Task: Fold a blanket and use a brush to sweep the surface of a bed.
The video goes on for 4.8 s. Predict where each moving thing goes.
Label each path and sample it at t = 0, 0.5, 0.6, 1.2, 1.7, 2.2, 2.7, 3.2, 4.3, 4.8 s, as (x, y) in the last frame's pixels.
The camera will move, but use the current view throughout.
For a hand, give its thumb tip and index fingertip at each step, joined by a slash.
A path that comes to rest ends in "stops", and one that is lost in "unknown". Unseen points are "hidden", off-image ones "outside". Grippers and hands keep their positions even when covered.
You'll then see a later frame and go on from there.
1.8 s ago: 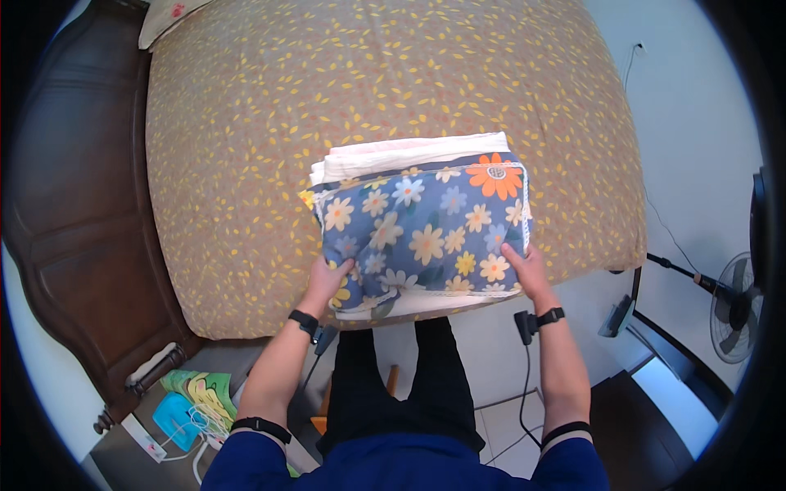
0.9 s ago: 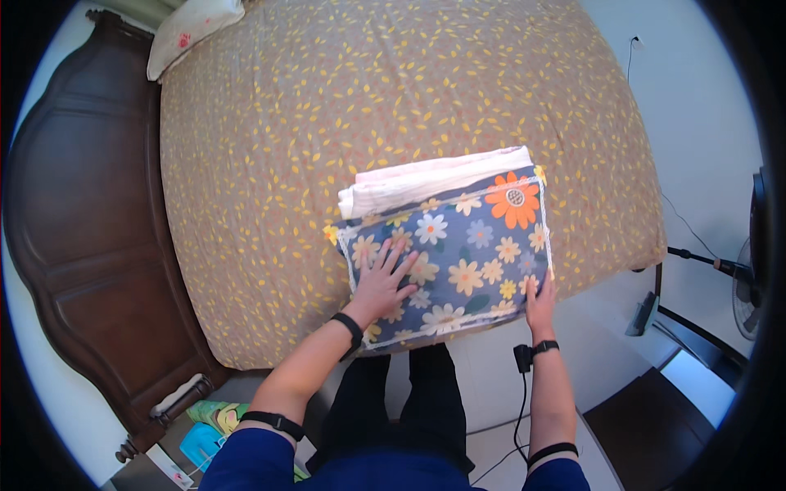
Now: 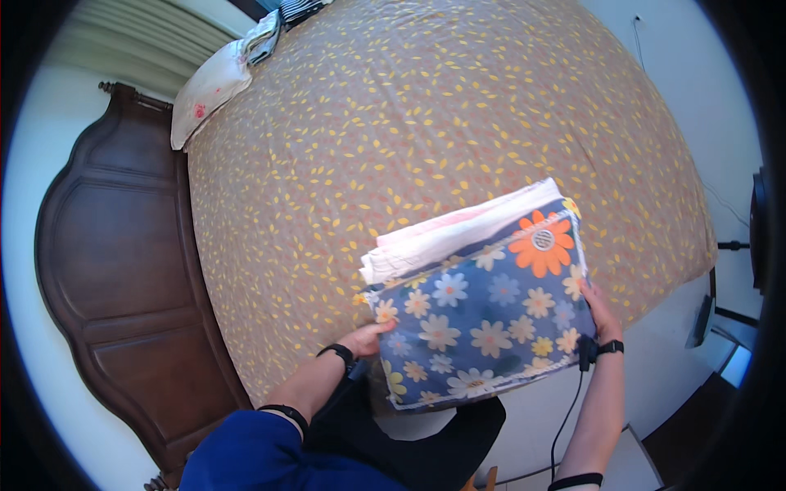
folded blue floral and white bedding: (476, 301) (347, 303) (263, 315) (168, 172) (176, 177) (176, 177) (176, 177) (197, 171) (216, 151) (216, 151)
left hand: (392, 322)/(404, 323) (331, 358)/(345, 337) (279, 384)/(294, 365) (195, 238)/(201, 235) (325, 385)/(325, 390) (292, 327)/(296, 332) (234, 230)/(241, 231) (209, 213)/(216, 216) (370, 360)/(366, 325) (347, 336)/(347, 330)
right hand: (584, 279)/(574, 280) (495, 237)/(509, 242) (327, 213)/(378, 214) (94, 172)/(107, 156) outside (552, 474)/(546, 473) outside outside outside outside

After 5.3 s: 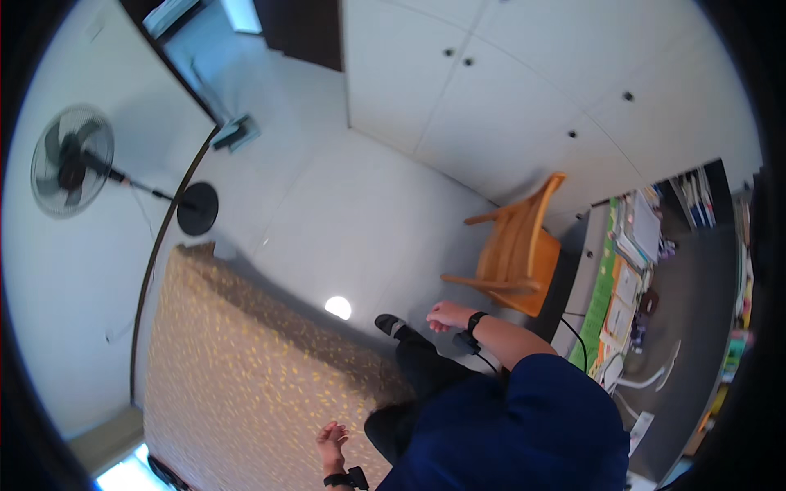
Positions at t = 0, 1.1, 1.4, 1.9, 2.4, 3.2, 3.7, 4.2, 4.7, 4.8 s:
workbook with red cover: hidden (620, 305) (620, 305) (620, 305) (612, 301) (613, 278) stops
cream notebook with booklets: hidden (609, 349) (609, 349) (609, 349) (609, 349) (609, 349) (616, 325) (610, 324) stops
left hand: (338, 429)/(338, 425) (265, 232)/(259, 233) (418, 247)/(411, 248) (554, 305)/(551, 300) (591, 306)/(596, 307) (593, 297)/(588, 297) (593, 313)/(589, 311) (596, 314)/(592, 315) (594, 315)/(589, 315) (590, 316)/(586, 318)
right hand: (429, 317)/(430, 322) (469, 396)/(462, 396) (424, 433)/(420, 433) (440, 437)/(435, 431) (435, 443)/(428, 436) (567, 380)/(560, 378) (592, 346)/(592, 350) (582, 347)/(583, 359) (578, 343)/(573, 351) (578, 346)/(572, 351)

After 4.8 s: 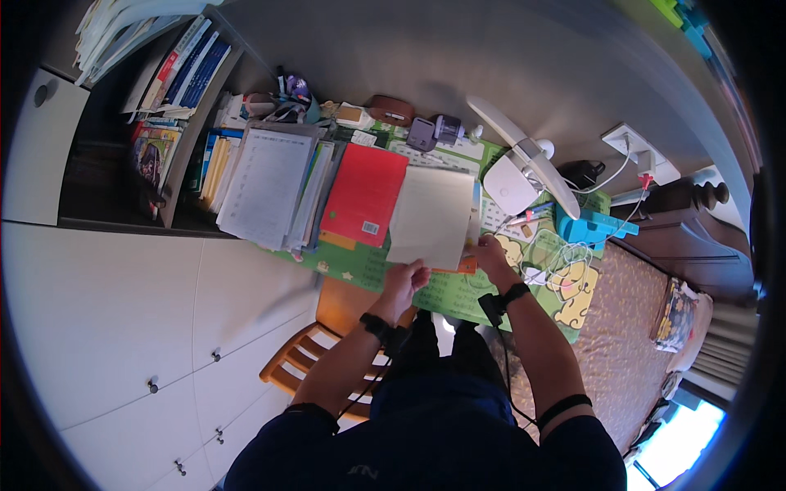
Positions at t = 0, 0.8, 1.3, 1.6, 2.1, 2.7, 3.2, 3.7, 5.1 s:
cream notebook with booklets: (431, 216) (415, 216) (365, 198) (363, 195) (367, 190) (362, 195) (249, 178) (264, 183) (264, 183)
loose white paper sheet: hidden hidden (425, 203) (418, 206) (419, 188) (415, 204) (363, 189) stops
white charger with cable: (548, 266) (548, 266) (548, 266) (548, 266) (548, 266) (548, 266) (548, 266) (544, 272) (555, 252)
bunch of pens: (528, 215) (528, 215) (528, 215) (528, 215) (528, 215) (528, 215) (528, 215) (528, 215) (533, 187)
left hand: (420, 261)/(423, 266) (397, 256)/(397, 254) (349, 238)/(350, 243) (347, 231)/(349, 240) (354, 230)/(356, 232) (354, 226)/(358, 221) (238, 215)/(240, 209) (269, 242)/(268, 241) (522, 209)/(513, 202)
right hand: (465, 252)/(474, 247) (439, 252)/(439, 241) (387, 231)/(395, 218) (432, 223)/(446, 212) (397, 219)/(401, 223) (374, 234)/(381, 250) (373, 247)/(380, 219) (469, 280)/(467, 287) (561, 231)/(553, 229)

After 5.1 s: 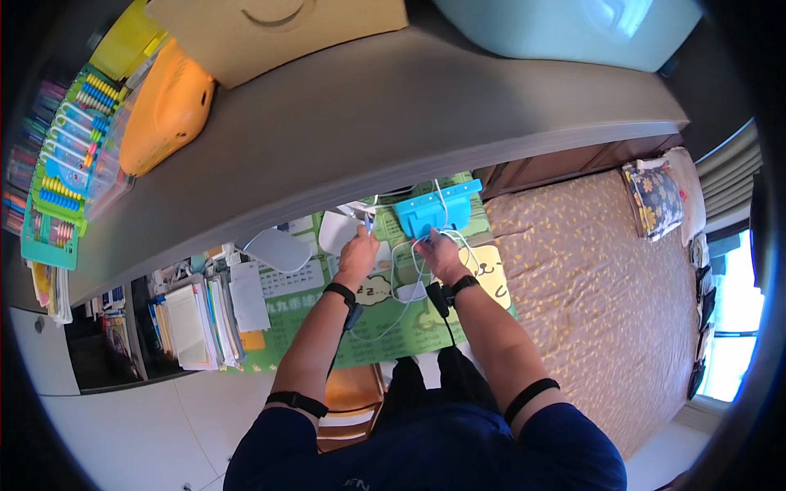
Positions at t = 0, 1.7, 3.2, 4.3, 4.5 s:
white charger with cable: (432, 255) (416, 235) stops
bunch of pens: (364, 218) (284, 251) hidden hidden hidden
long wooden bed brush: hidden hidden (610, 372) (604, 355) (572, 287)
left hand: (373, 240)/(364, 239) (141, 349)/(146, 345) (590, 392)/(579, 400) (585, 356)/(578, 357) (553, 300)/(549, 298)
right hand: (431, 230)/(426, 232) (512, 331)/(512, 338) (533, 432)/(529, 433) (558, 367)/(569, 358) (538, 374)/(551, 363)

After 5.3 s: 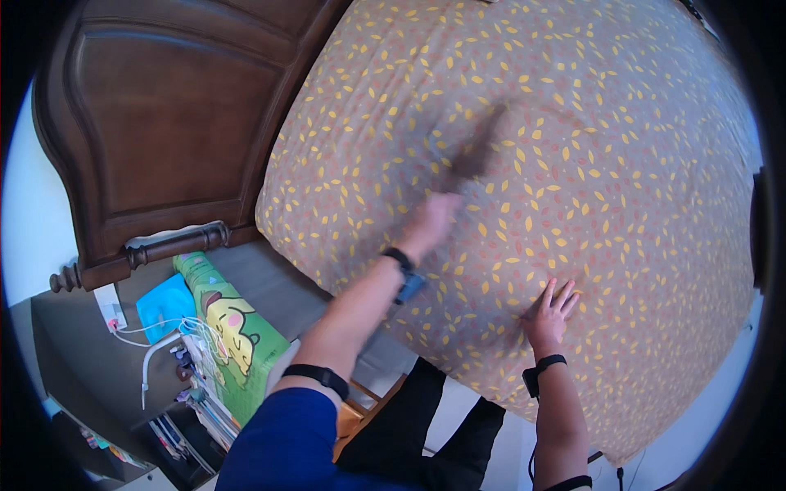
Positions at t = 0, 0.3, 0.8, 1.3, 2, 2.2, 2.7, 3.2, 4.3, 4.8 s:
long wooden bed brush: (476, 150) (274, 228) (479, 198) (321, 146) (591, 366) (625, 269) (606, 409) (638, 343) (593, 471) (638, 423)
left hand: (454, 208)/(456, 213) (291, 239)/(307, 252) (452, 256)/(452, 259) (329, 196)/(339, 212) (555, 376)/(548, 373) (595, 305)/(582, 325) (578, 415)/(574, 407) (606, 372)/(592, 385) (592, 461)/(577, 464) (618, 438)/(604, 440)
right hand: (524, 323)/(557, 279) (520, 321)/(552, 277) (507, 348)/(526, 317) (538, 336)/(557, 325) (476, 436)/(488, 427) (502, 440)/(496, 440) (520, 458)/(516, 457) (562, 466)/(558, 465) (578, 465)/(577, 463) (563, 461)/(560, 460)

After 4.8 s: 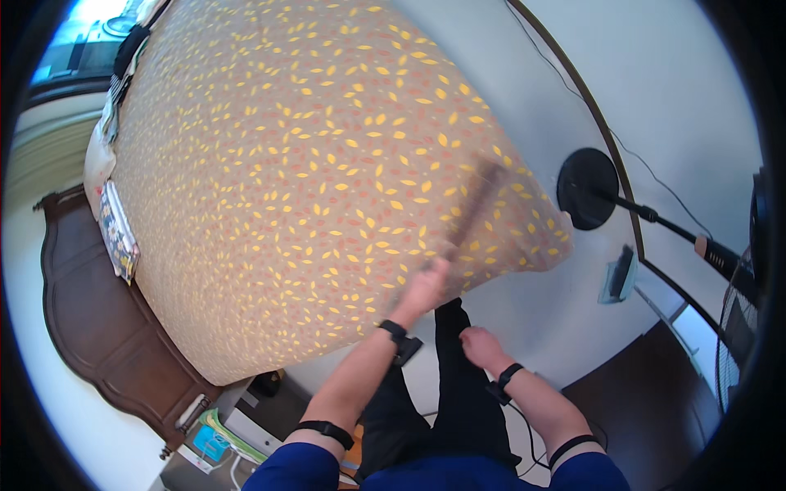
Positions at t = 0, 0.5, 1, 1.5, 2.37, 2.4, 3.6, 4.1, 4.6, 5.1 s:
long wooden bed brush: (474, 206) (212, 215) (468, 220) (450, 340) (444, 155) (467, 173) (212, 189) (475, 202) (403, 328) (240, 301)
left hand: (438, 271)/(433, 290) (243, 226)/(265, 235) (404, 256)/(405, 265) (406, 344)/(398, 347) (396, 215)/(406, 243) (422, 228)/(425, 255) (247, 200)/(263, 208) (410, 257)/(395, 260) (371, 358)/(371, 359) (268, 330)/(280, 335)
right hand: (465, 340)/(465, 340) (461, 278)/(458, 249) (466, 280)/(460, 258) (508, 321)/(513, 293) (480, 317)/(483, 306) (482, 315)/(484, 304) (482, 305)/(481, 301) (467, 284)/(464, 271) (497, 291)/(501, 254) (354, 316)/(349, 292)

